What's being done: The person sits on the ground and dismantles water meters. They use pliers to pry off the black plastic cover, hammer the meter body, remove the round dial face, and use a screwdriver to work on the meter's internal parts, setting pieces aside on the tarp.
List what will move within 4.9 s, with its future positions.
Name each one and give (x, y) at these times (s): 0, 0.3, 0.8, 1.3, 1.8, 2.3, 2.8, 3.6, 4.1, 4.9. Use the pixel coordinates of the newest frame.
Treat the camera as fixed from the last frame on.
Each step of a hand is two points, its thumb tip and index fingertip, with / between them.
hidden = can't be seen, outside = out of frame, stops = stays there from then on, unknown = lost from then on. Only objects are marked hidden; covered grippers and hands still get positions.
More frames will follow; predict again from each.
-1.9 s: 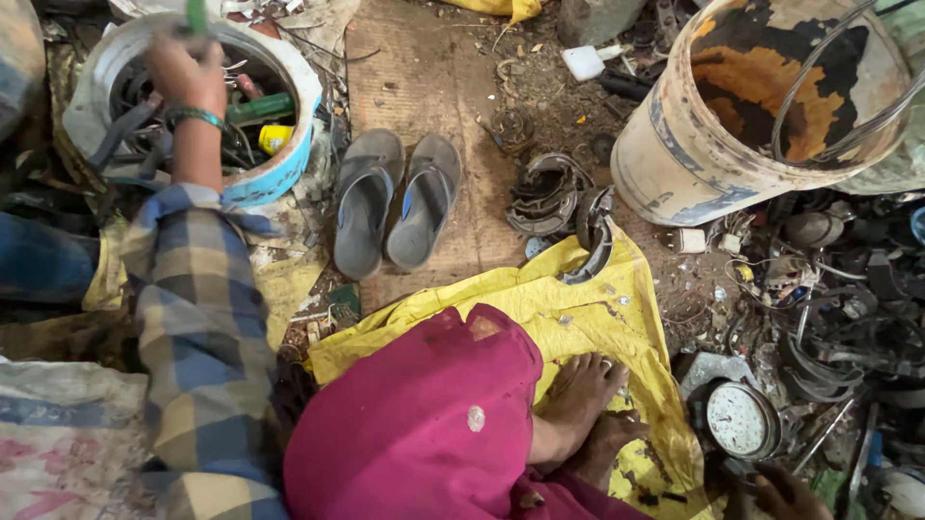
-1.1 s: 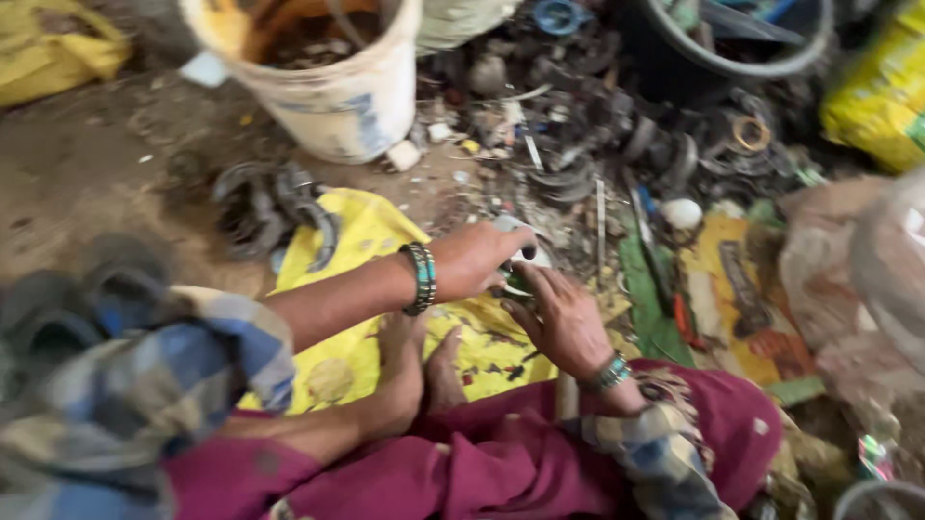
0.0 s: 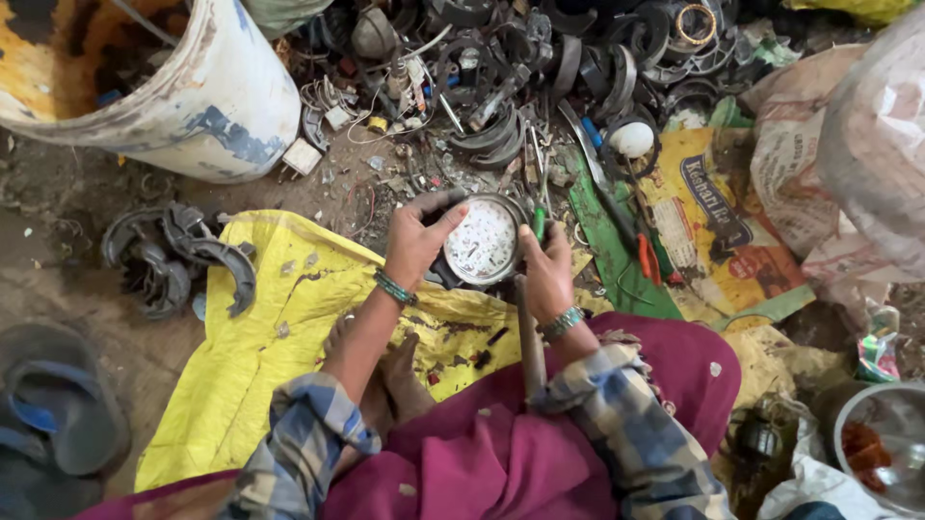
round dark metal housing with white face: (481, 240) (472, 228) (411, 192) (421, 222) (421, 235) (420, 242) (399, 167) (438, 205) (450, 206) (444, 200)
green-handled screwdriver: (541, 211) (541, 206) (490, 246) (474, 264) (469, 276) (465, 281) (501, 237) (492, 244) stops
left hand: (466, 212)/(462, 195) (462, 202)/(460, 180) (392, 156)/(395, 133) (418, 190)/(424, 159) (421, 205)/(435, 181) (421, 209)/(435, 184) (369, 158)/(364, 149) (422, 182)/(421, 168) (423, 190)/(427, 199) (415, 184)/(416, 192)
right hand: (521, 226)/(523, 227) (527, 222)/(524, 217) (501, 256)/(502, 235) (485, 279)/(485, 256) (483, 286)/(484, 266) (482, 277)/(476, 284) (511, 245)/(503, 255) (500, 255)/(505, 255) (502, 254)/(511, 262) (505, 252)/(499, 266)

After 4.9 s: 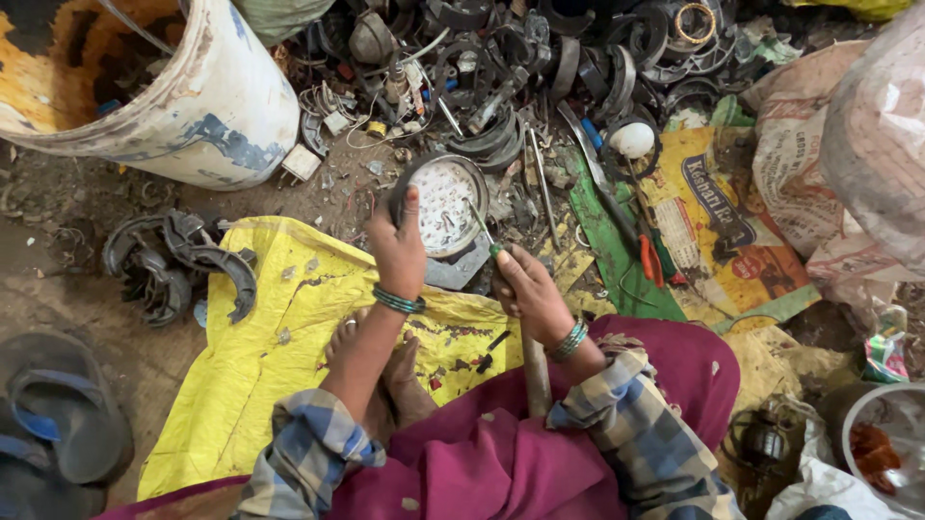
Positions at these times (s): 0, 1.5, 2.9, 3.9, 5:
round dark metal housing with white face: (442, 205) (451, 222) stops
green-handled screwdriver: (493, 246) (510, 250) stops
left hand: (413, 190)/(415, 197) (424, 206)/(425, 205) (430, 208)/(431, 207) (432, 206)/(433, 207) (426, 202)/(430, 209)
right hand: (504, 257)/(498, 271) (508, 258)/(526, 260) (511, 256)/(525, 273) stops

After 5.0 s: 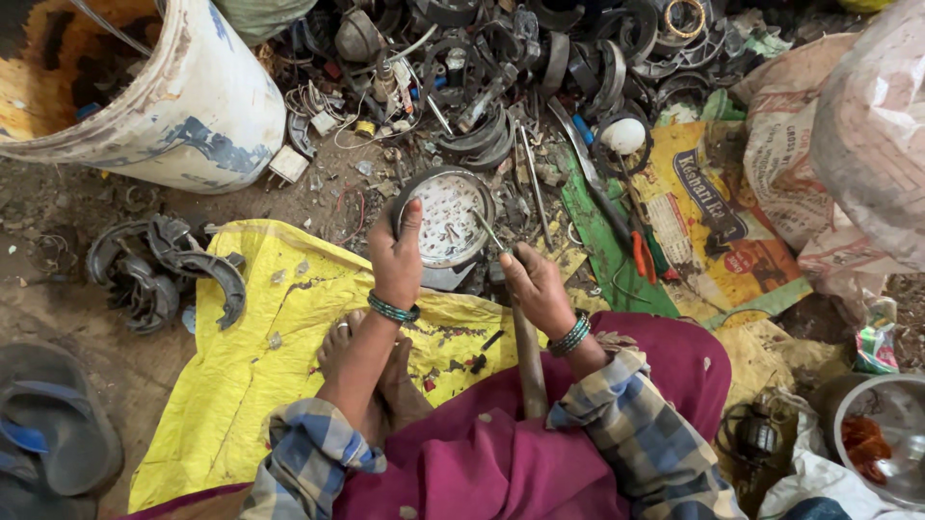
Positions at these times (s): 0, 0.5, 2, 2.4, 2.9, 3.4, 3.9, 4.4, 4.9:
round dark metal housing with white face: (445, 217) (442, 218) (447, 232) (447, 230) (448, 228) (448, 226) (460, 247) (466, 258) (465, 261)
green-handled screwdriver: (502, 247) (499, 249) (494, 248) (494, 250) (497, 246) (497, 251) (477, 270) (482, 275) (481, 283)
left hand: (415, 203)/(420, 210) (414, 204)/(420, 201) (426, 213)/(425, 211) (427, 213)/(429, 212) (430, 210)/(430, 208) (418, 202)/(428, 198) (440, 211)/(445, 233) (448, 216)/(451, 238) (445, 218)/(452, 232)
right hand: (504, 257)/(515, 276) (503, 256)/(510, 280) (499, 254)/(513, 276) (499, 257)/(513, 274) (500, 253)/(514, 270) (499, 260)/(503, 246) (481, 277)/(503, 277) (492, 275)/(501, 293) (483, 290)/(492, 277)

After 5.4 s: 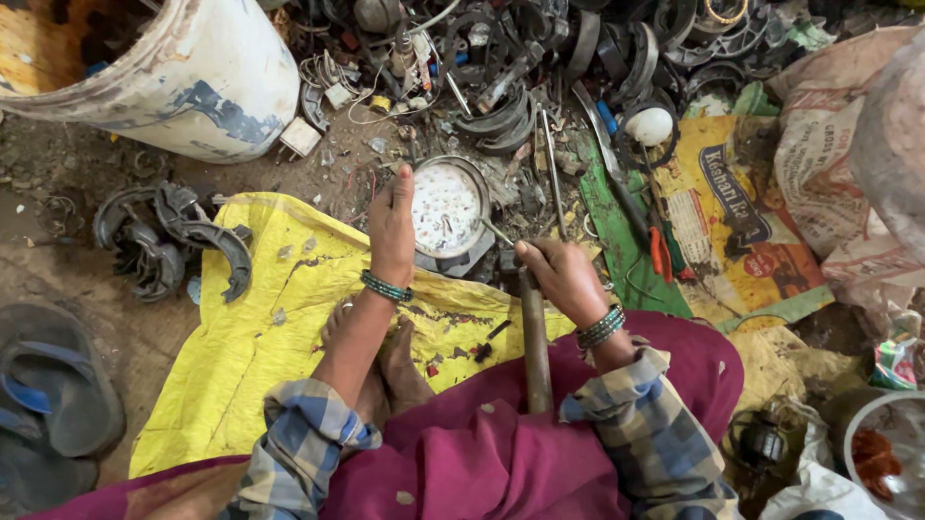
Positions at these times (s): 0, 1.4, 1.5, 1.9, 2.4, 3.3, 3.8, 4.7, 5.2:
round dark metal housing with white face: (447, 207) (447, 221) (431, 215) (434, 204) (408, 181) (429, 192) (439, 201) (452, 219) (458, 217)
green-handled screwdriver: (509, 241) (505, 239) (525, 231) (580, 251) stops
orange-handled pliers: (659, 248) (659, 248) (659, 248) (664, 230) (671, 217) (483, 239) (491, 240) (504, 248) (494, 252)
left hand: (403, 170)/(419, 199) (409, 181)/(421, 197) (389, 179)/(407, 183) (402, 170)/(407, 180) (397, 172)/(384, 167) (437, 198)/(411, 163) (450, 208)/(424, 173) (463, 234)/(436, 190) (471, 230)/(442, 191)
right hand: (520, 245)/(528, 260) (519, 239)/(525, 242) (537, 234)/(540, 238) (643, 211)/(663, 210) (661, 217)/(695, 210) (486, 262)/(484, 249) (484, 259)/(484, 244) (488, 260)/(479, 259) (474, 269)/(482, 270)

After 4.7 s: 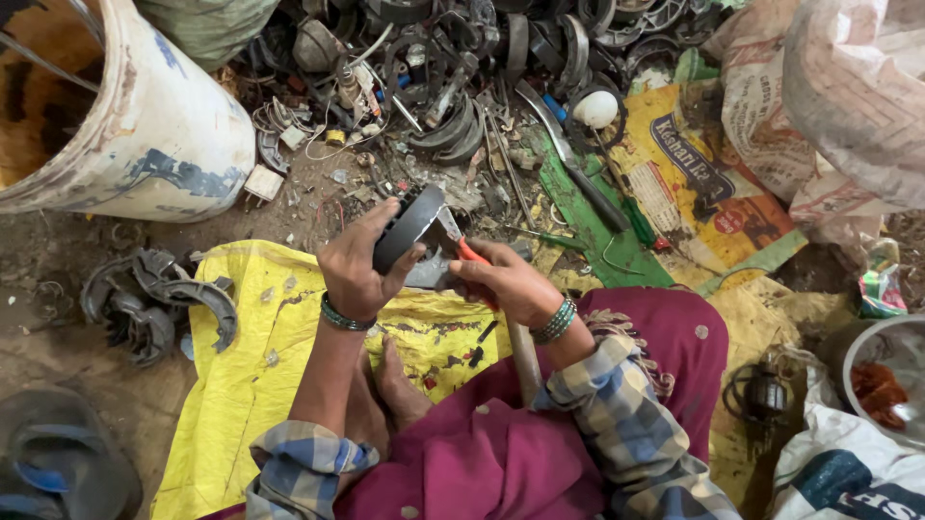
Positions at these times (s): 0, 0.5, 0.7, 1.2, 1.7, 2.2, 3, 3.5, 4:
round dark metal housing with white face: (409, 228) (415, 226) (410, 222) (396, 222) (395, 221) (404, 216) (389, 257) (388, 262) (391, 265)
orange-handled pliers: (464, 247) (461, 253) (460, 254) (454, 256) (454, 250) (456, 251) (437, 287) (430, 291) (434, 295)
left hand: (422, 241)/(389, 204) (429, 235)/(395, 204) (421, 226)/(391, 202) (386, 207)/(369, 210) (384, 204)/(370, 208) (413, 211)/(388, 198) (411, 222)/(381, 230) (414, 224)/(380, 239) (419, 229)/(382, 246)
right hand: (455, 261)/(449, 262) (448, 273)/(457, 273) (447, 271)/(461, 270) (450, 266)/(466, 259) (454, 270)/(461, 245) (461, 275)/(458, 227) (450, 306)/(433, 265) (449, 311)/(430, 268) (453, 313)/(434, 277)

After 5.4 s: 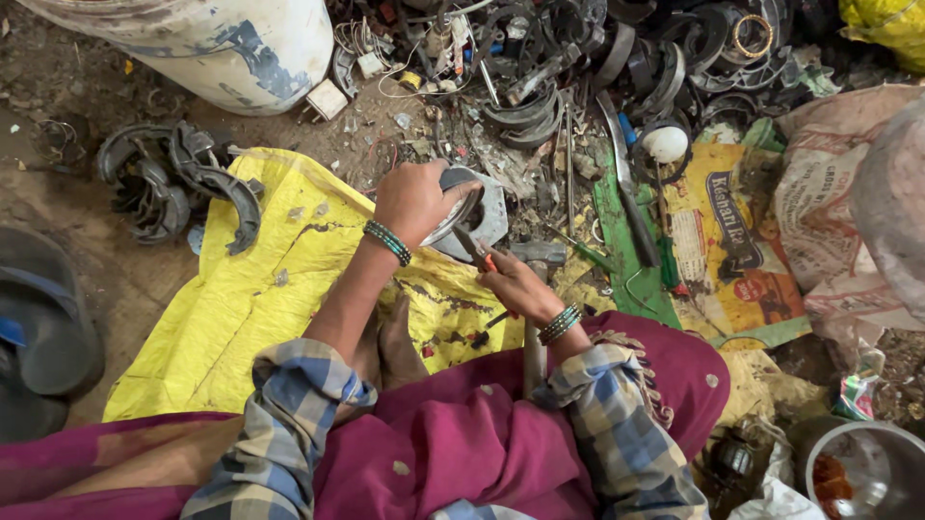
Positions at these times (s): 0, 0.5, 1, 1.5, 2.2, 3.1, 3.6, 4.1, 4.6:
round dark metal housing with white face: (449, 207) (448, 207) (446, 207) (448, 220) (445, 228) (472, 226) (484, 233) (475, 230) (465, 217)
orange-handled pliers: (481, 257) (482, 256) (479, 259) (475, 263) (462, 268) (482, 257) (486, 263) (485, 263) (479, 255)
left hand: (483, 184)/(447, 178) (483, 185)/(447, 180) (479, 185)/(446, 178) (484, 204)/(447, 199) (481, 208)/(446, 205) (481, 221)/(479, 196) (487, 234)/(484, 215) (481, 226)/(481, 200) (477, 210)/(462, 188)
right hand: (483, 280)/(490, 281) (475, 274)/(478, 275) (476, 277)/(474, 247) (473, 281)/(471, 242) (457, 279)/(469, 284) (476, 262)/(490, 268) (482, 260)/(492, 263) (481, 265)/(490, 261) (491, 267)/(494, 250)

